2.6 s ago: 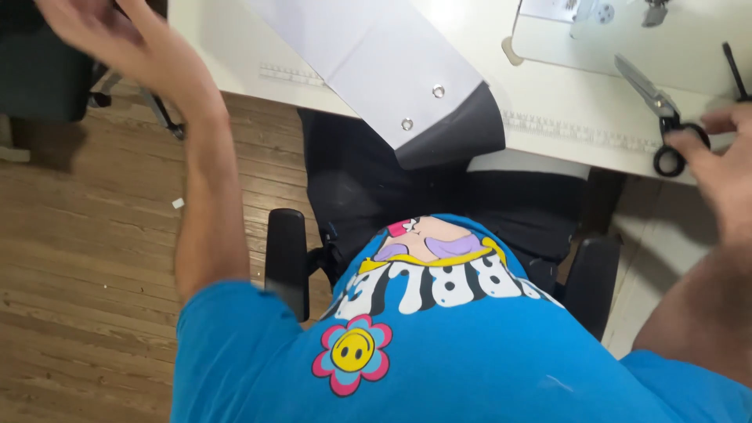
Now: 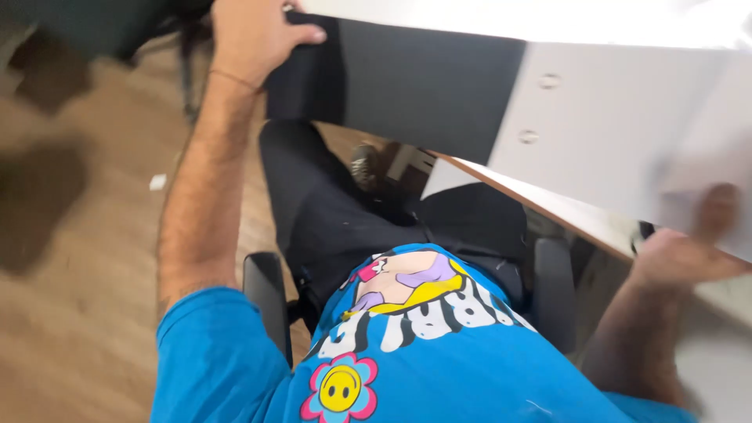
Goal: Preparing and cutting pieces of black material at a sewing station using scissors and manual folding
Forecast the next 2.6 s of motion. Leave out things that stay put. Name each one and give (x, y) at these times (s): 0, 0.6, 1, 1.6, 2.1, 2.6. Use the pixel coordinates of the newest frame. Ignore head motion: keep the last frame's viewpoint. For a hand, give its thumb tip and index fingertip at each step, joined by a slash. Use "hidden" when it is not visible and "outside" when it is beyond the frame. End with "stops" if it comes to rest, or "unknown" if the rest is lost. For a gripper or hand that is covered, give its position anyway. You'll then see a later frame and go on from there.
black and white fabric strip with two metal eyelets: (505, 108) (545, 145) (539, 140) (520, 147) (533, 142) (541, 129)
left hand: (318, 32)/(285, 11) (507, 155)/(539, 124) (508, 167)/(535, 136) (517, 163)/(547, 129) (526, 171)/(552, 130) (541, 155)/(565, 105)
right hand: (720, 184)/(731, 180) (692, 226)/(715, 224) (639, 171)/(692, 155) (699, 283)/(691, 288) (719, 269)/(720, 261) (537, 139)/(568, 96)

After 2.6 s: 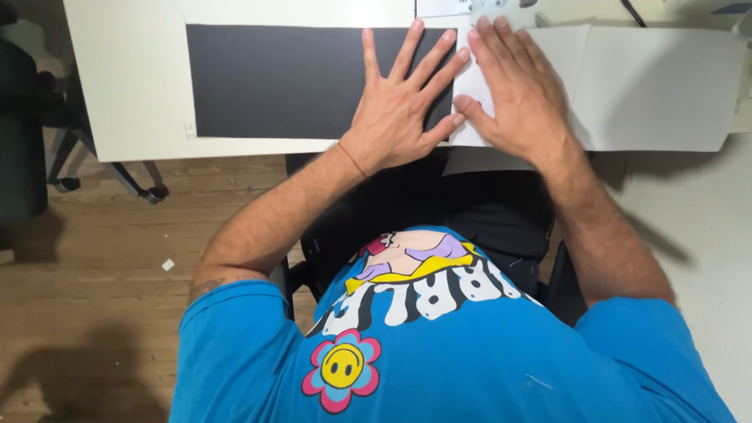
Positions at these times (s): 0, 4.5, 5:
black and white fabric strip with two metal eyelets: (454, 89) (317, 71) (459, 75)

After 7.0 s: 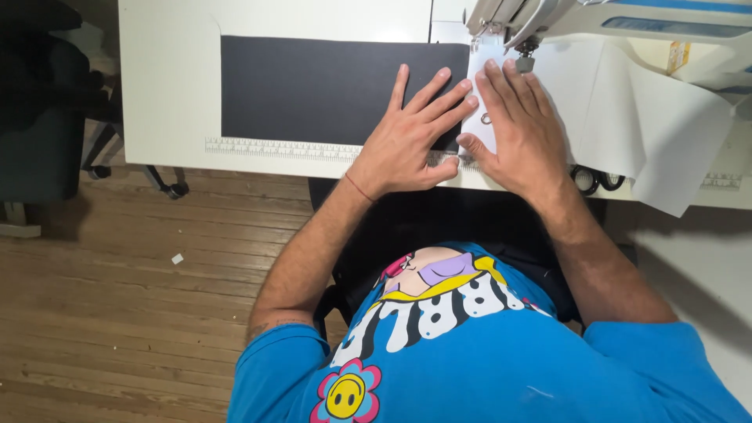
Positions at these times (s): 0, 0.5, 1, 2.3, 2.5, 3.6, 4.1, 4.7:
left hand: (454, 159)/(477, 97) (474, 121)/(476, 105) (478, 120)/(476, 103) (472, 117)/(475, 87) (472, 116)/(475, 86) (474, 118)/(477, 87) (472, 118)/(476, 80) (476, 114)/(454, 46)
right hand: (458, 137)/(480, 75) (659, 131)/(680, 148) (684, 180)/(688, 210) (670, 132)/(694, 99) (682, 124)/(733, 97) (638, 133)/(729, 96) (458, 159)/(511, 93) (463, 150)/(522, 81)

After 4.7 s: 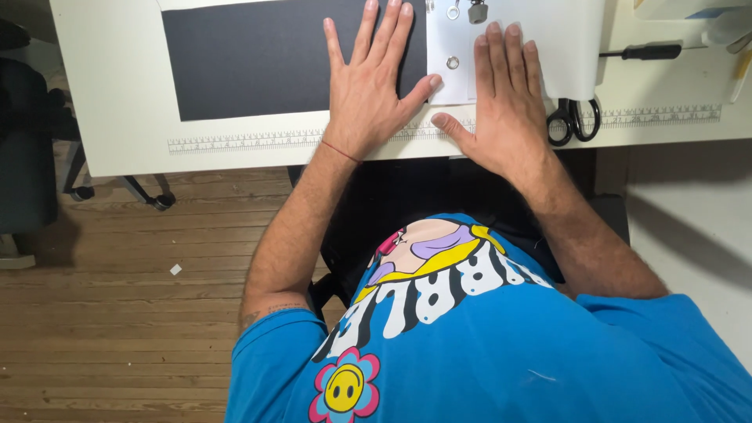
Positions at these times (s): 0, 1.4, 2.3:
black and white fabric strip with two metal eyelets: (428, 49) (428, 34) (425, 27)
left hand: (440, 76)/(407, 5) (443, 59)/outside (440, 51)/outside
right hand: (432, 117)/(484, 34) (616, 82)/(684, 31) (429, 124)/(465, 40)

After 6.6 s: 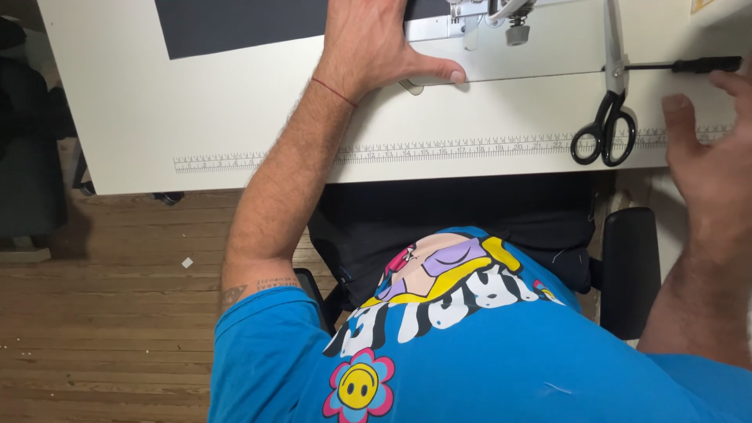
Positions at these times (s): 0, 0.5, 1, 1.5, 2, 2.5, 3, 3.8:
black and white fabric strip with two metal eyelets: hidden hidden (358, 12) (343, 29) (334, 46) (336, 55) (342, 59) (341, 64)
black-handled scissors: (612, 94) (612, 94) (610, 92) (606, 115) (473, 120) (445, 107) stops

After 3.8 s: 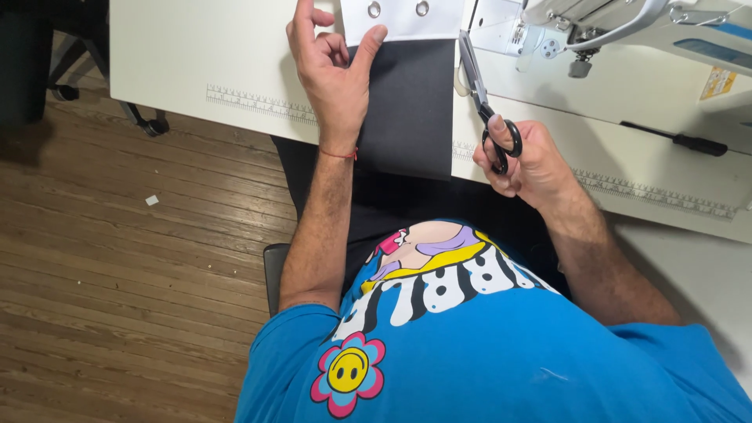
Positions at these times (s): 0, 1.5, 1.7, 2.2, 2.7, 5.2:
black and white fabric strip with two metal eyelets: (403, 42) (389, 57) (389, 57) (389, 57) (389, 57) hidden
black-handled scissors: (485, 109) (436, 108) (433, 110) (433, 110) (400, 132) hidden
left hand: (376, 27)/outside (317, 39)/(326, 8) (338, 70)/(318, 20) (312, 82)/(301, 43) (314, 75)/(317, 48) outside
right hand: (492, 118)/(494, 160) (457, 123)/(442, 173) (455, 124)/(442, 172) (446, 129)/(439, 174) (416, 139)/(430, 183) unknown

